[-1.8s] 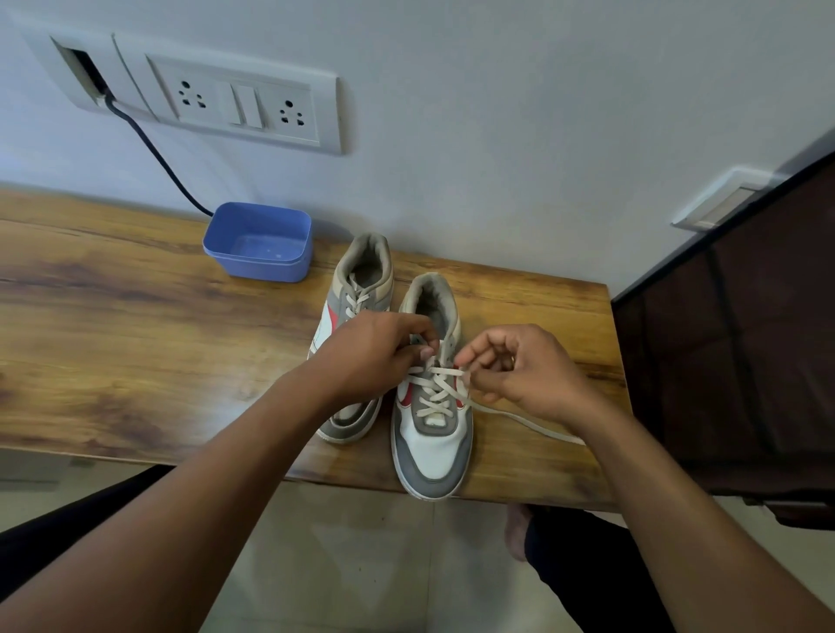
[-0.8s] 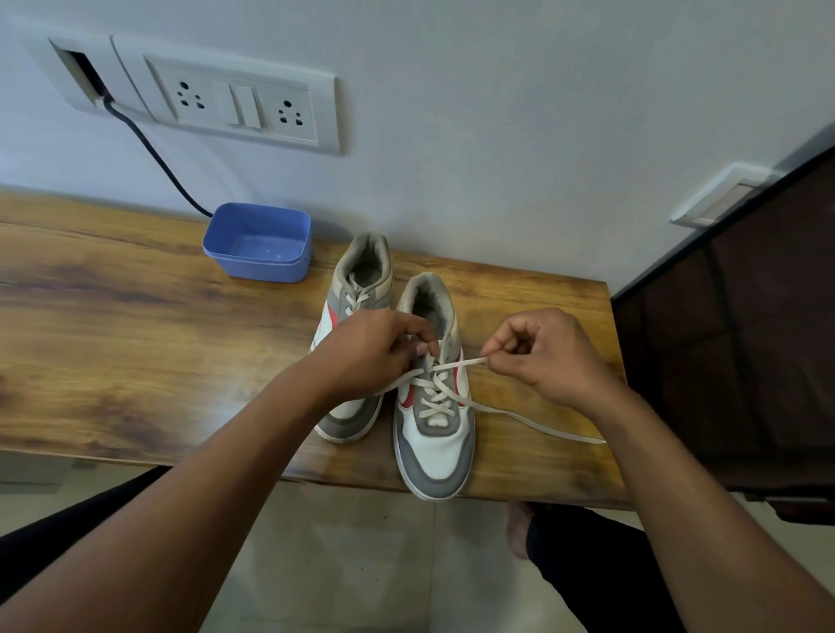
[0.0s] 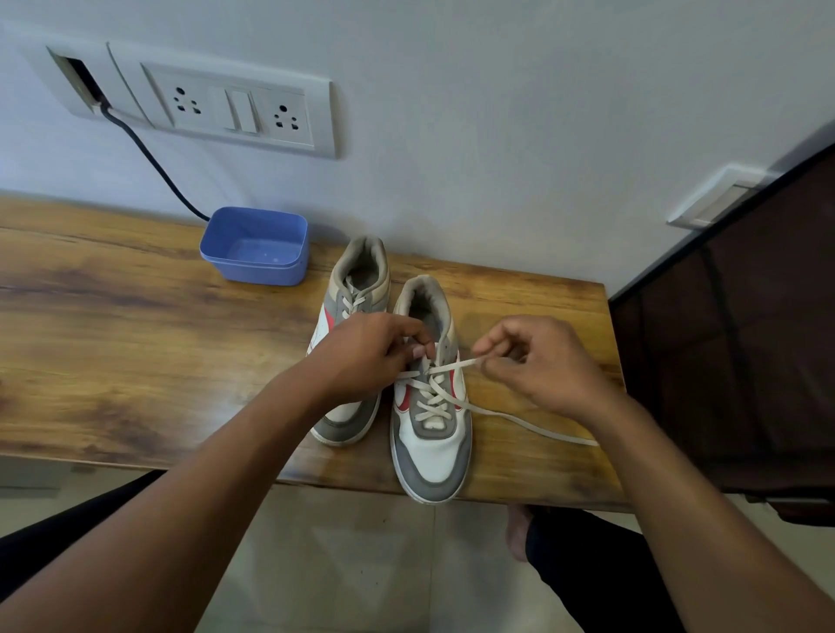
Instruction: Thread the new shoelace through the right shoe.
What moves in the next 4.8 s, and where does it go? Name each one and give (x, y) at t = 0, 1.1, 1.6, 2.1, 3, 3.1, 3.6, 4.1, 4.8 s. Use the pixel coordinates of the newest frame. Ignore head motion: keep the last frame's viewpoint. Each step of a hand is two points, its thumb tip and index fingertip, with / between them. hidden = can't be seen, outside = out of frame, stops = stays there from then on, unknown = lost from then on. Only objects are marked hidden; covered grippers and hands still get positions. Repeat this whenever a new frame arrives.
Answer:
white and grey sneaker: (432, 394) (430, 393) (430, 395) (432, 395) (442, 390) (444, 385) (448, 392) (443, 378) (455, 388)
off-white flat shoelace: (445, 389) (442, 388) (442, 391) (438, 390) (452, 388) (455, 388) (464, 385) (455, 380) (463, 384)
left hand: (421, 344)/(433, 350) (418, 346)/(433, 353) (409, 377)/(404, 340) (419, 382)/(394, 342) (404, 349)/(432, 338) (398, 349)/(429, 338) (440, 378)/(437, 339) (419, 347)/(435, 326) (473, 405)/(439, 320)
right hand: (468, 373)/(467, 363) (470, 362)/(469, 363) (444, 384)/(437, 358) (438, 372)/(436, 360) (462, 363)/(455, 379) (462, 364)/(454, 382) (480, 346)/(480, 377) (425, 432)/(448, 452) (472, 395)/(477, 394)

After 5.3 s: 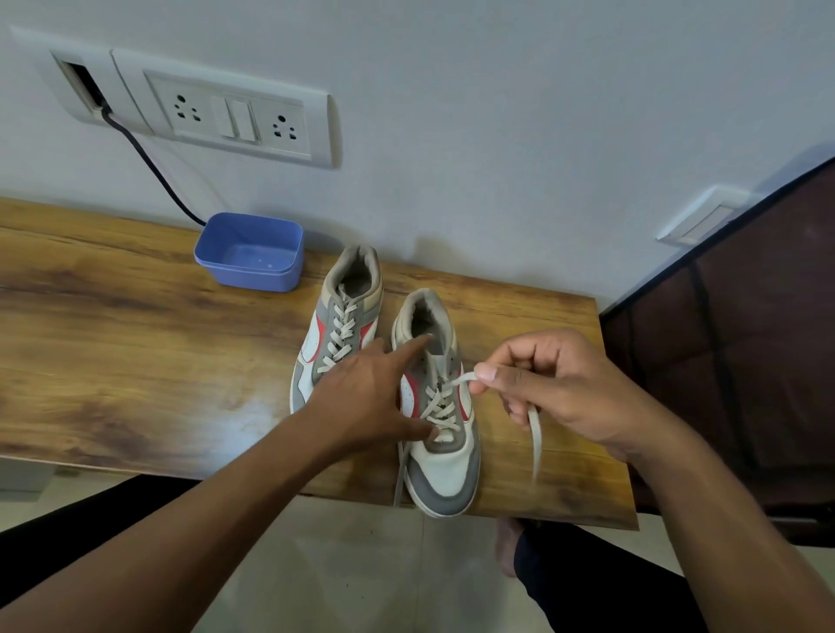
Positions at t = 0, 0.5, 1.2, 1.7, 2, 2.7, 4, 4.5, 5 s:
white and grey sneaker: (438, 406) (437, 407) (437, 407) (437, 407) (437, 407) (435, 407) (433, 414) (433, 412) (425, 425)
off-white flat shoelace: (446, 393) (434, 386) (432, 383) (436, 390) (437, 389) (436, 396) (432, 406) (431, 406) (421, 417)
left hand: (439, 426)/(432, 327) (395, 371)/(405, 355) (408, 362)/(398, 373) (430, 353)/(429, 354) (424, 349)/(425, 349) (406, 367)/(405, 374) (412, 377)/(413, 378) (416, 373)/(425, 348) (390, 400)/(405, 374)
right hand: (482, 374)/(478, 391) (455, 368)/(454, 379) (450, 356)/(453, 360) (446, 351)/(453, 352) (444, 351)/(442, 341) (439, 369)/(426, 364) (437, 369)/(425, 370) (440, 368)/(423, 363) (422, 379)/(420, 387)

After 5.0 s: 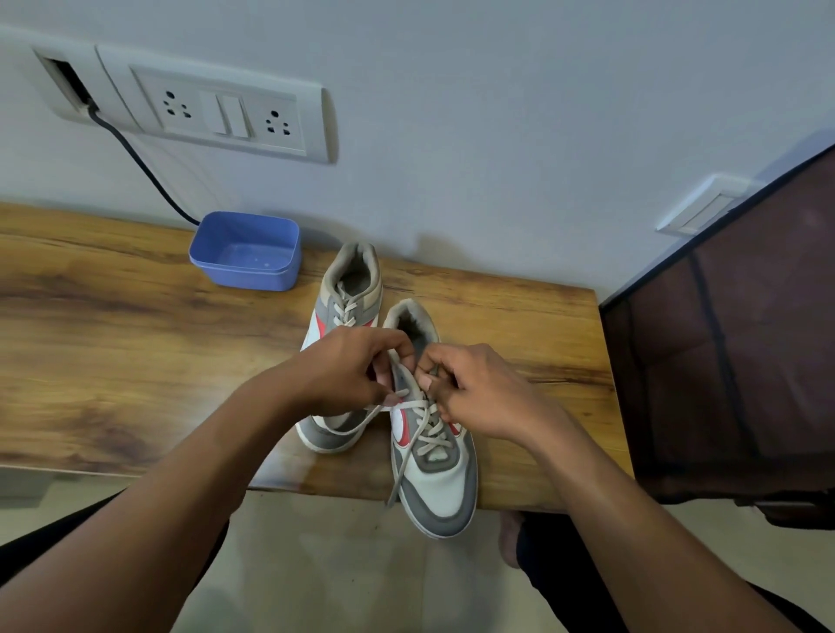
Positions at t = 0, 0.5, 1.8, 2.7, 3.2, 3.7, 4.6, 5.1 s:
left hand: (394, 399)/(408, 372) (404, 396)/(407, 373) (416, 391)/(421, 389) (418, 386)/(418, 386) (417, 385)/(416, 385) (417, 384)/(416, 386) (413, 399)/(406, 414) (401, 398)/(407, 404)
right hand: (425, 377)/(423, 385) (423, 382)/(419, 381) (447, 391)/(446, 385) (471, 384)/(471, 377) (444, 401)/(445, 395) (469, 383)/(466, 380) (434, 405)/(425, 390) (427, 391)/(432, 396)

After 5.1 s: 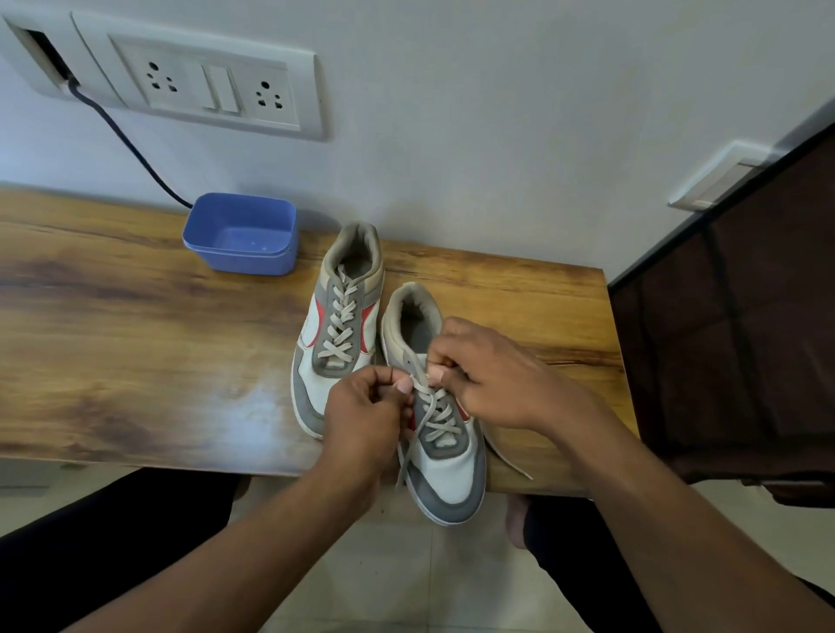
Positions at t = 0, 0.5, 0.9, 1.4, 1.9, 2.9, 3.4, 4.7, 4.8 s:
off-white flat shoelace: (432, 398) (431, 398) (428, 394) (428, 392) (427, 391) (417, 408) (419, 399) (438, 394) (438, 393)
left hand: (403, 383)/(410, 388) (401, 383)/(411, 391) (398, 371)/(402, 373) (400, 367)/(427, 346) (376, 360)/(420, 348) (401, 373)/(389, 393) (411, 395)/(403, 392) (393, 358)/(418, 342) (421, 363)/(435, 347)
right hand: (430, 375)/(435, 380) (432, 378)/(423, 365) (432, 363)/(435, 375) (431, 351)/(437, 358) (446, 354)/(444, 369) (414, 400)/(438, 427) (423, 412)/(436, 419) (507, 381)/(521, 402) (511, 374)/(525, 398)

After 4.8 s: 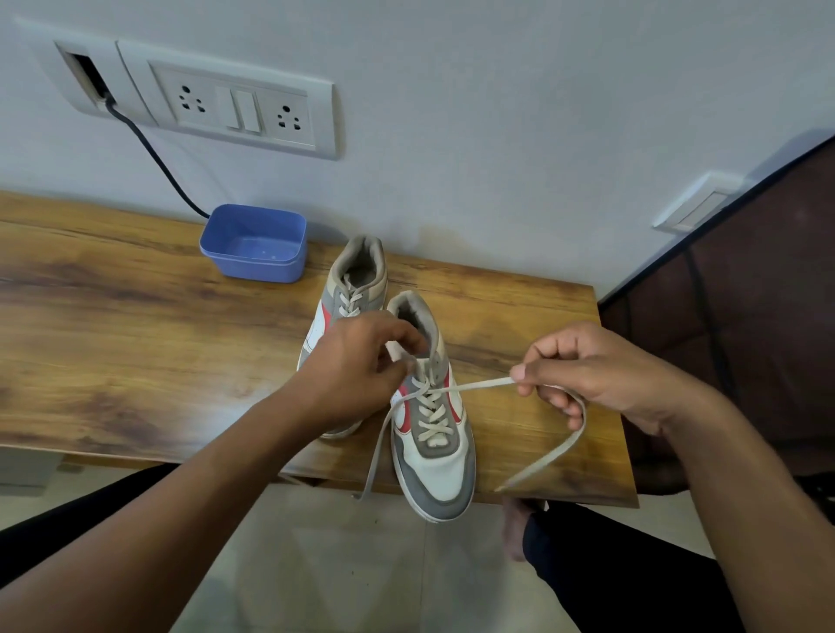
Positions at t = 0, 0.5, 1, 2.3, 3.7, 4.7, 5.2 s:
off-white flat shoelace: (438, 392) (462, 393) (445, 383) (432, 414) (432, 408) stops
left hand: (422, 364)/(436, 350) (463, 411)/(462, 406) (441, 390)/(439, 396) (429, 363)/(433, 368) (430, 373)/(436, 373) (431, 377)/(447, 370) (434, 378)/(436, 375)
right hand: (507, 375)/(518, 398) (477, 389)/(485, 400) (490, 370)/(489, 369) (486, 353)/(484, 355) (449, 385)/(447, 384) (451, 377)/(459, 364) (447, 358)/(455, 345)

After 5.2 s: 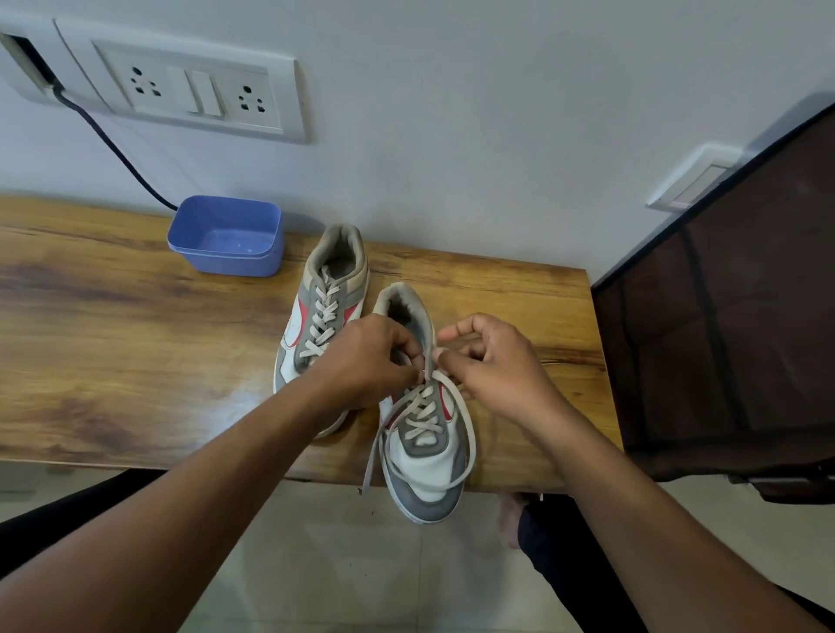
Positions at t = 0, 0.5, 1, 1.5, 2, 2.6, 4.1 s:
left hand: (417, 373)/(418, 370) (391, 366)/(396, 360) (405, 351)/(404, 352) (401, 348)/(409, 343) (392, 349)/(398, 347) (381, 306)/(379, 311) (377, 340)/(368, 346)
right hand: (429, 352)/(437, 338) (434, 354)/(442, 342) (410, 351)/(437, 340) (422, 351)/(439, 339) (423, 352)/(439, 338) (422, 352)/(438, 337) (439, 352)/(448, 344)

